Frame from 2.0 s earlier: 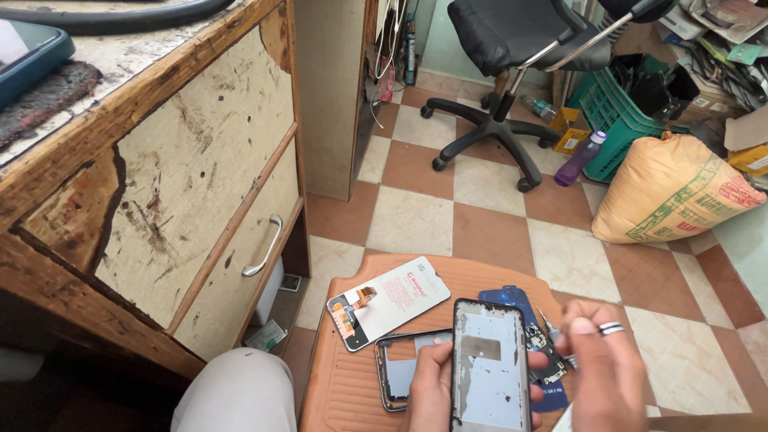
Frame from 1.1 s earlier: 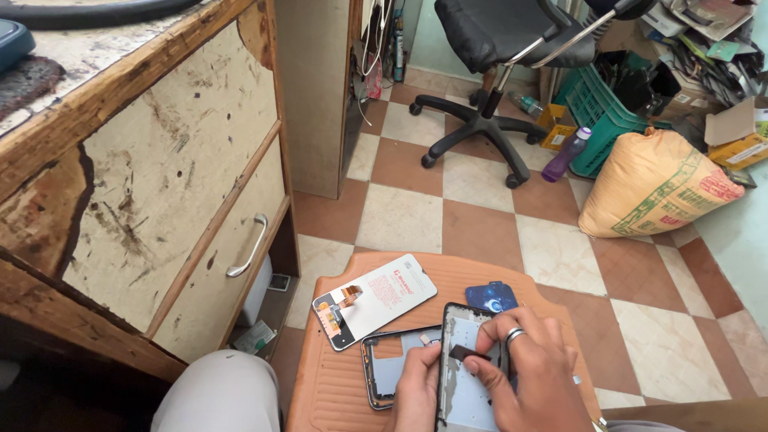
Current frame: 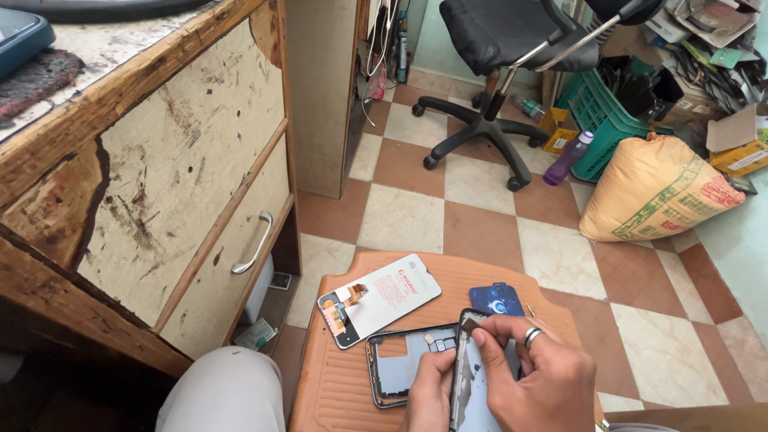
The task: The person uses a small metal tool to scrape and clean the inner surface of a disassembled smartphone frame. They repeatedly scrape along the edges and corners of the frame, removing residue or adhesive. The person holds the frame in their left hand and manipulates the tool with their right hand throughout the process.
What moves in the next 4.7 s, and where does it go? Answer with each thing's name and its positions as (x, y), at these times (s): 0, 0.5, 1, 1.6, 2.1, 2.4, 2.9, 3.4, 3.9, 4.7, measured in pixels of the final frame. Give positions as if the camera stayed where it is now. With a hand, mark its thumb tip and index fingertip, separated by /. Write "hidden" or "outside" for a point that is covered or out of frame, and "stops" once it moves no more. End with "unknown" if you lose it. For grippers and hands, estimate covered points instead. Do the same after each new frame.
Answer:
smartphone frame with gray inner plate: (478, 378) (475, 378) (473, 378) (475, 380) (473, 378) (473, 376) (477, 375) (477, 374) (461, 357) (461, 356)
small flat metal scraper blade: (472, 326) (465, 346) (464, 340) (476, 330) (471, 332) (479, 329) (462, 360) (461, 363) (439, 371) (437, 374)
left hand: (441, 350)/(466, 345) (438, 347)/(467, 347) (435, 347)/(466, 348) (440, 347)/(471, 348) (440, 343)/(470, 345) (443, 345)/(475, 344) (437, 341)/(471, 346) (431, 341)/(461, 342) (414, 324)/(460, 312) (412, 325)/(458, 312)
right hand: (478, 330)/(487, 320) (477, 346)/(480, 337) (474, 344)/(479, 336) (484, 335)/(491, 323) (482, 340)/(489, 329) (489, 336)/(497, 325) (472, 366)/(477, 355) (473, 361)/(476, 357) (450, 378)/(456, 363) (444, 375)/(453, 369)

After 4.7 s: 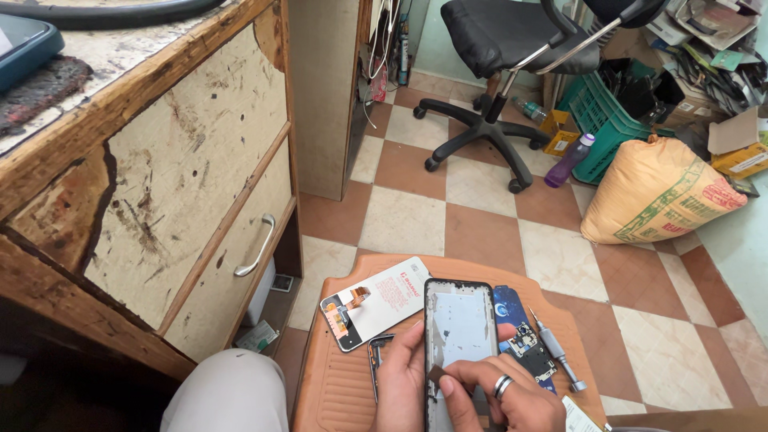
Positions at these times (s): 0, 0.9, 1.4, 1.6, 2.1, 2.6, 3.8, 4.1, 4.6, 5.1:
smartphone frame with gray inner plate: (461, 358) (462, 359) (455, 359) (453, 359) (456, 360) (452, 365) (479, 382) (479, 379) (473, 379) (489, 387)
small flat metal scraper blade: (437, 376) (433, 382) (425, 392) (429, 378) (443, 368) (519, 355) (473, 373) (459, 384) (548, 367) (539, 377)
left hand: (412, 326)/(458, 314) (417, 328)/(477, 321) (407, 326)/(445, 318) (407, 325)/(443, 317) (408, 325)/(438, 319) (405, 302)/(484, 319) (441, 329)/(467, 327) (438, 328)/(484, 344) (468, 344)/(518, 369) (488, 366)/(511, 354)
right hand: (444, 376)/(453, 370) (440, 382)/(446, 374) (435, 393)/(439, 388) (441, 380)/(445, 373) (455, 369)/(463, 357) (531, 356)/(538, 360) (492, 381)/(492, 378) (464, 386)/(469, 382) (559, 366)/(567, 366) (548, 377)/(553, 382)

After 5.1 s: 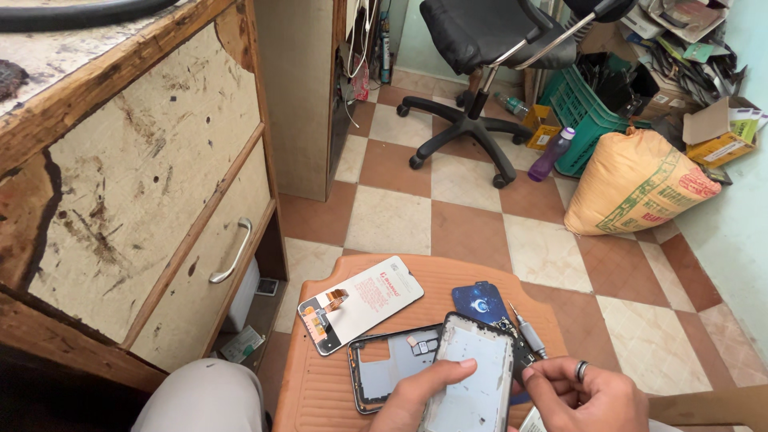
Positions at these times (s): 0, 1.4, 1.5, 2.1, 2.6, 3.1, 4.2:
smartphone frame with gray inner plate: (468, 385) (448, 362) (447, 363) (451, 364) (448, 365) (444, 368) (437, 371)
small flat metal scraper blade: (521, 371) (425, 378) (426, 384) (425, 388) (423, 389) (415, 399) (408, 401)
left hand: (465, 364)/(490, 351) (401, 319)/(465, 318) (400, 314)/(470, 316) (401, 317)/(471, 315) (401, 318)/(469, 315) (398, 316)/(451, 312) (394, 319)/(449, 311)
right hand: (529, 370)/(534, 375) (441, 382)/(446, 375) (436, 384)/(441, 376) (438, 390)/(443, 379) (435, 386)/(441, 382) (425, 400)/(428, 388) (421, 402)/(416, 392)

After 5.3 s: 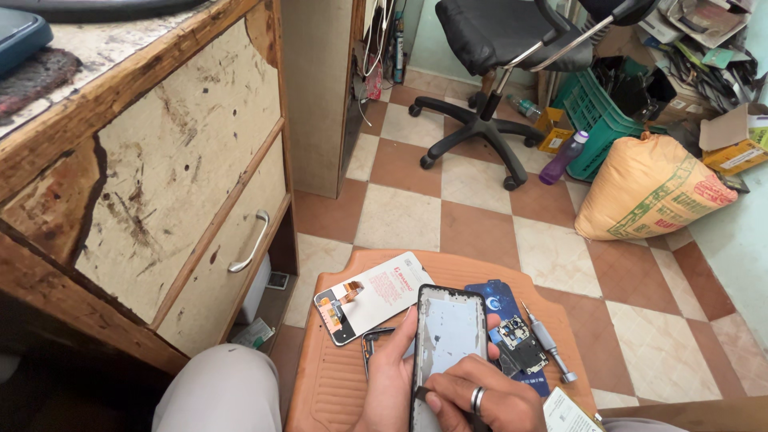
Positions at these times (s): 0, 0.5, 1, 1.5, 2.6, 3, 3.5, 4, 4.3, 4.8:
small flat metal scraper blade: (421, 394) (426, 372) (424, 375) (427, 373) (432, 362) (420, 388) (430, 366) (419, 398) (433, 384) (423, 395)
left hand: (408, 308)/(470, 304) (408, 314)/(465, 310) (404, 316)/(446, 309) (410, 312)/(468, 307) (413, 319)/(465, 314) (408, 311)/(466, 307) (415, 307)/(482, 307) (406, 311)/(468, 306) (412, 316)/(462, 311) (413, 313)/(464, 315)
right hand: (433, 397)/(432, 385) (433, 374)/(436, 365) (435, 380)/(438, 369) (437, 379)/(440, 369) (441, 366)/(443, 359) (428, 390)/(430, 381) (436, 368)/(443, 357) (423, 403)/(427, 390) (444, 387)/(447, 378) (433, 399)/(435, 390)

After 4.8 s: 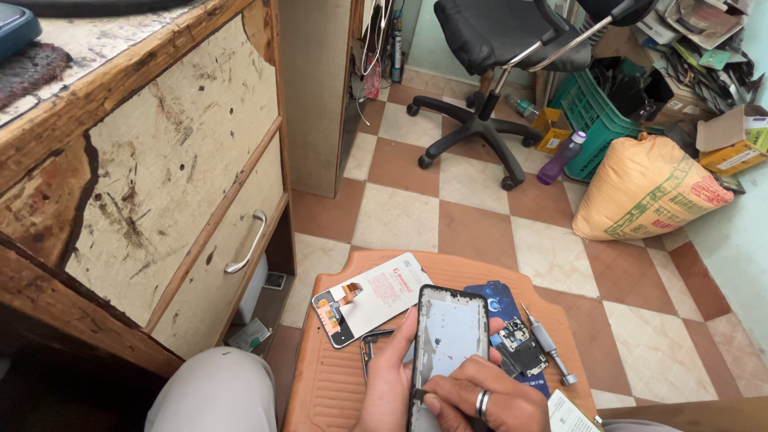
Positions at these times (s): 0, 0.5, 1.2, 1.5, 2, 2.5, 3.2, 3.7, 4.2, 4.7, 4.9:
small flat metal scraper blade: (420, 395) (429, 378) (432, 380) (429, 383) (419, 380) (419, 372) (414, 386) (409, 394) (406, 409) (415, 388) (410, 391)
left hand: (410, 312)/(461, 314) (410, 317)/(457, 317) (414, 319)/(462, 319) (414, 315)/(474, 317) (405, 311)/(465, 307) (403, 308)/(465, 304) (403, 306)/(468, 305) (395, 306)/(461, 304) (399, 307)/(458, 307) (402, 300)/(470, 302) (401, 300)/(467, 300)
right hand: (430, 399)/(432, 390) (441, 380)/(446, 371) (443, 380)/(447, 373) (442, 383)/(445, 378) (429, 383)/(431, 374) (429, 378)/(434, 371) (423, 388)/(425, 379) (422, 391)/(423, 386) (418, 406)/(417, 399) (425, 389)/(426, 375) (420, 392)/(422, 382)

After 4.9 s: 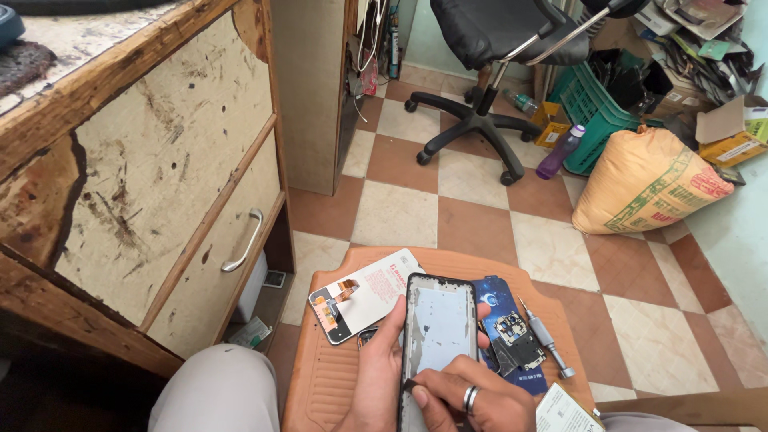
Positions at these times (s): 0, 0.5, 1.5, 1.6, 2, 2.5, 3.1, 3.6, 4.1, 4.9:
smartphone frame with gray inner plate: (439, 354) (436, 352) (429, 351) (431, 351) (430, 351) (431, 351) (424, 348) stops
small flat metal scraper blade: (409, 385) (405, 388) (397, 400) (401, 394) (401, 369) (403, 365) (396, 375) (393, 386) (389, 389) (390, 401)
left hand: (400, 295)/(466, 294) (395, 297)/(464, 297) (389, 289)/(465, 295) (391, 289)/(467, 296) (389, 289)/(467, 295) (390, 288)/(469, 295) (383, 286)/(460, 291) (377, 286)/(457, 292) stops
right hand: (419, 387)/(421, 376) (416, 388)/(419, 381) (407, 400)/(410, 390) (411, 394)/(413, 384) (410, 372)/(413, 363) (410, 369)/(414, 357) (409, 379)/(411, 367) (403, 389)/(405, 379) (400, 393)/(402, 383) (399, 401)/(400, 389)

